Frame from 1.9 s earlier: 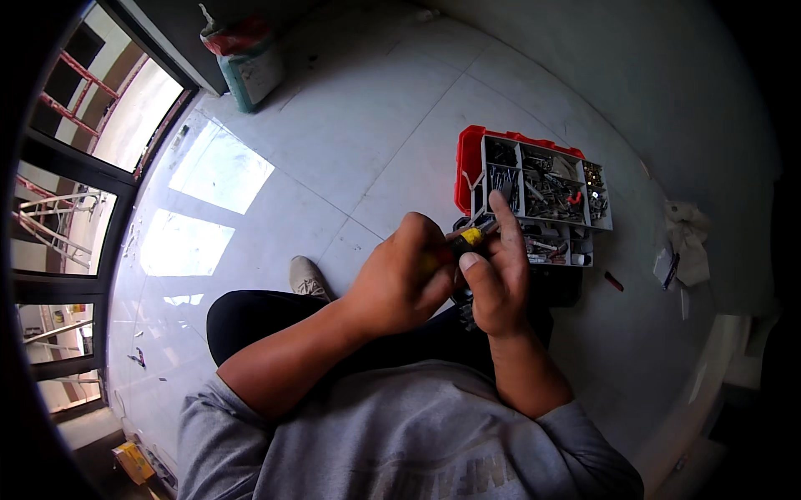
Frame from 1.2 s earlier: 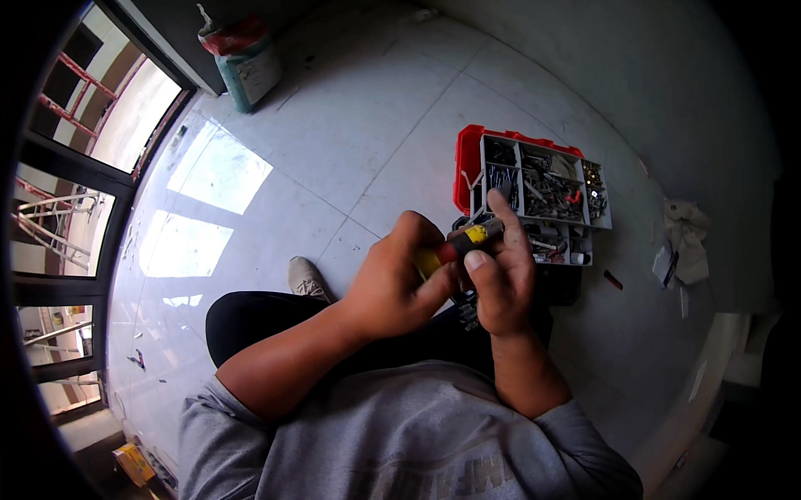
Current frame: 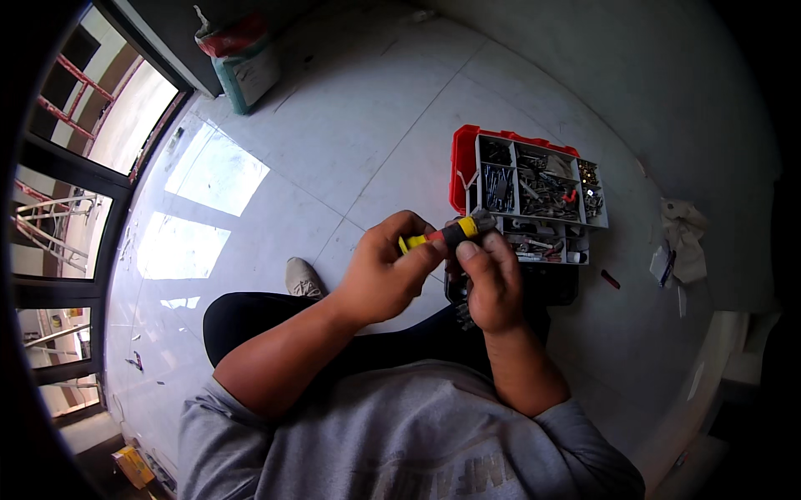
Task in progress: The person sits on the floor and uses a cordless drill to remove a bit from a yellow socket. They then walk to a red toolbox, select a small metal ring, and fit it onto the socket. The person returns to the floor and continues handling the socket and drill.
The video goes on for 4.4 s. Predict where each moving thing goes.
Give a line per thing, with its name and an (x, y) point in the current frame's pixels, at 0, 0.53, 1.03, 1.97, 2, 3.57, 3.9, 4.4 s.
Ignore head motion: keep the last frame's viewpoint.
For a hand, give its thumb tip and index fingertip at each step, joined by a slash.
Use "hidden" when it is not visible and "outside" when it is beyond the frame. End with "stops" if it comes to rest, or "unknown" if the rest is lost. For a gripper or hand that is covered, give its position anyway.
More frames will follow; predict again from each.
yellow, red and black hand tool with metal tip: (451, 234) (457, 237) (304, 212) (415, 219) (415, 217) hidden hidden hidden
left hand: (439, 244)/(434, 244) (442, 271)/(436, 245) (288, 238)/(340, 260) (423, 239)/(436, 217) (425, 237)/(438, 214) unknown
right hand: (467, 244)/(451, 237) (462, 248)/(452, 241) (489, 265)/(483, 265) (548, 256)/(547, 251) (542, 252)/(540, 245) unknown

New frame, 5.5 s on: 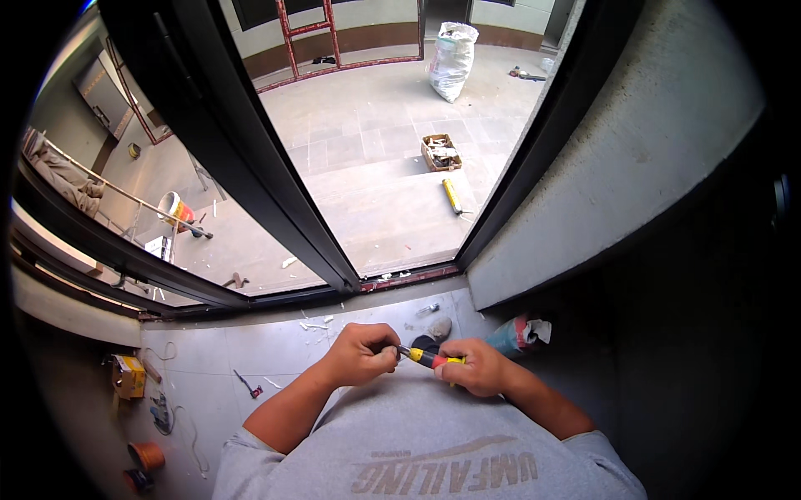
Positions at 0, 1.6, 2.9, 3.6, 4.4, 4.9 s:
yellow, red and black hand tool with metal tip: (428, 359) (451, 132) (350, 67) (352, 60) (365, 50) (364, 65)
left hand: (392, 351)/(396, 351) (443, 117)/(436, 119) (343, 70)/(345, 69) (343, 62)/(346, 61) (356, 51)/(355, 49) (358, 69)/(357, 69)
right hand: (438, 372)/(446, 372) (447, 141)/(452, 138) (358, 66)/(356, 62) (356, 59)/(356, 55) (364, 52)/(366, 50) (367, 65)/(364, 63)

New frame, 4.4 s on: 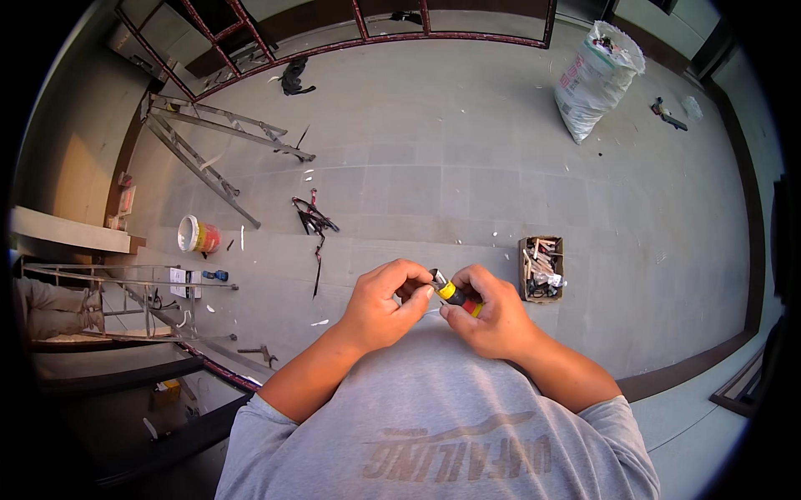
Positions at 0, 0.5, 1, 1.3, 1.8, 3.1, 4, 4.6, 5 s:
yellow, red and black hand tool with metal tip: (456, 296) (440, 325) (387, 398) hidden hidden hidden hidden outside outside
left hand: (426, 290)/(423, 281) (422, 335)/(421, 321) (379, 412)/(376, 411) (359, 460)/(357, 458) (353, 494)/(353, 494) outside outside outside outside
right hand: (448, 310)/(458, 289) (448, 337)/(442, 320) (397, 403)/(387, 393) (366, 457)/(357, 449) (349, 492)/(345, 492) outside outside outside outside

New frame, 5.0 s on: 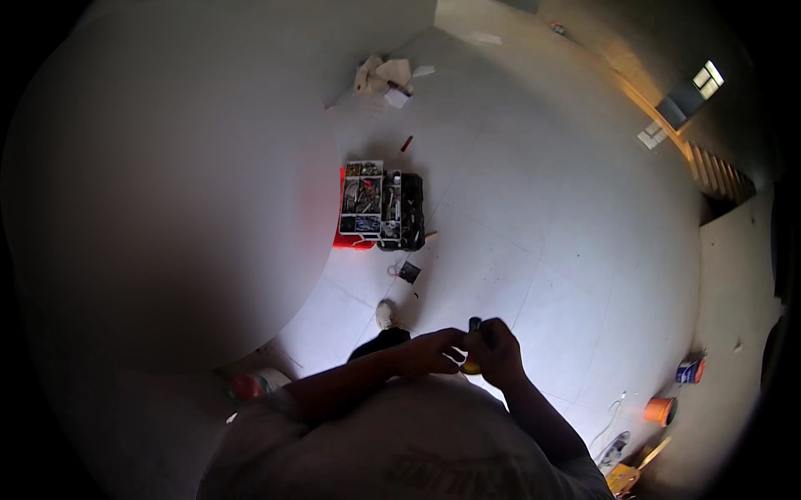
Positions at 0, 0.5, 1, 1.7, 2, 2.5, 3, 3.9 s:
yellow, red and black hand tool with metal tip: (473, 350) (383, 282) (409, 329) (394, 338) (395, 338) (392, 340) (380, 310) (361, 254)
scissors with orange-brown handles: hidden hidden hidden hidden hidden hidden (419, 209) (362, 238)
left hand: (455, 364)/(465, 340) (388, 290)/(385, 293) (418, 323)/(415, 324) (402, 330)/(399, 332) (405, 330)/(399, 333) (396, 332)/(394, 336) (393, 306)/(393, 307) (364, 250)/(367, 247)
right hand: (463, 338)/(475, 333) (418, 244)/(424, 248) (417, 227)/(418, 228) (402, 215)/(406, 215) (408, 213)/(411, 215) (411, 215)/(414, 217) (422, 223)/(424, 222) (375, 183)/(375, 178)

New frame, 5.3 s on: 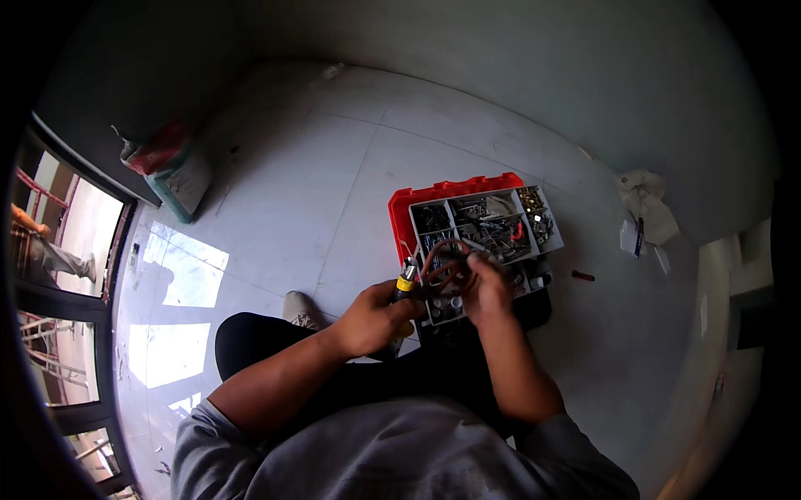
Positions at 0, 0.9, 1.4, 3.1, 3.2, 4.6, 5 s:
yellow, red and black hand tool with metal tip: (402, 295) (406, 297) (409, 298) (404, 311) stops
scissors with orange-brown handles: (441, 272) (474, 243) stops
flat dark metal blade: hidden (435, 279) (408, 282) (422, 283) (416, 288) (413, 295) (414, 289)
left hand: (417, 306)/(420, 298) (397, 295)/(418, 288) (414, 308)/(427, 298) (400, 317)/(424, 296) (400, 317)/(424, 296) (405, 324)/(412, 299) (402, 314)/(416, 293)
right hand: (475, 256)/(468, 254) (469, 255)/(462, 268) (446, 272)/(447, 279) (456, 270)/(462, 279) (455, 272)/(461, 281) (448, 286)/(451, 293) (449, 283)/(452, 290)

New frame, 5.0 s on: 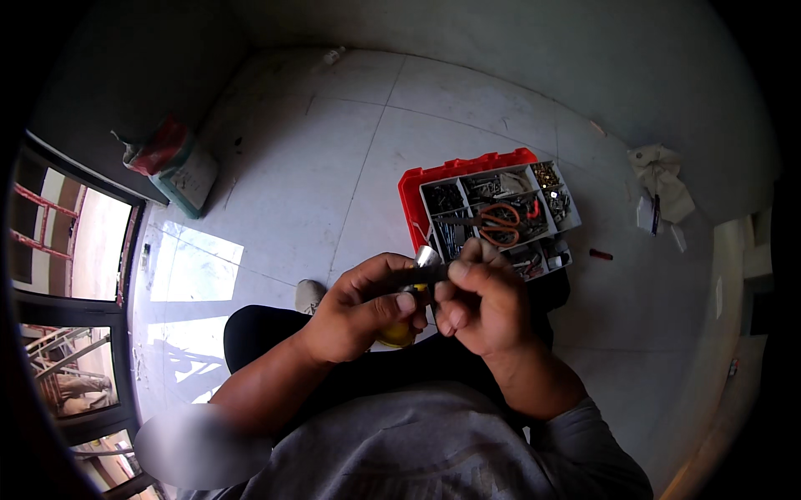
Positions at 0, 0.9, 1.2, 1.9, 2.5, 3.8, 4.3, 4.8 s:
flat dark metal blade: (422, 275) (428, 266) (416, 282) (439, 246) (415, 273) (425, 281) (445, 269) (417, 276)
left hand: (409, 303)/(423, 279) (406, 296)/(426, 284) (408, 299)/(424, 279) (413, 299)/(415, 273) (403, 288)/(429, 282) (407, 291)/(433, 282) (396, 280)/(424, 266) (394, 284)/(421, 260)
right hand: (459, 268)/(462, 275) (470, 258)/(471, 264) (457, 264)/(461, 269) (478, 249)/(477, 256) (458, 261)/(460, 270) (462, 259)/(470, 264) (477, 263)/(483, 272) (455, 268)/(460, 274)

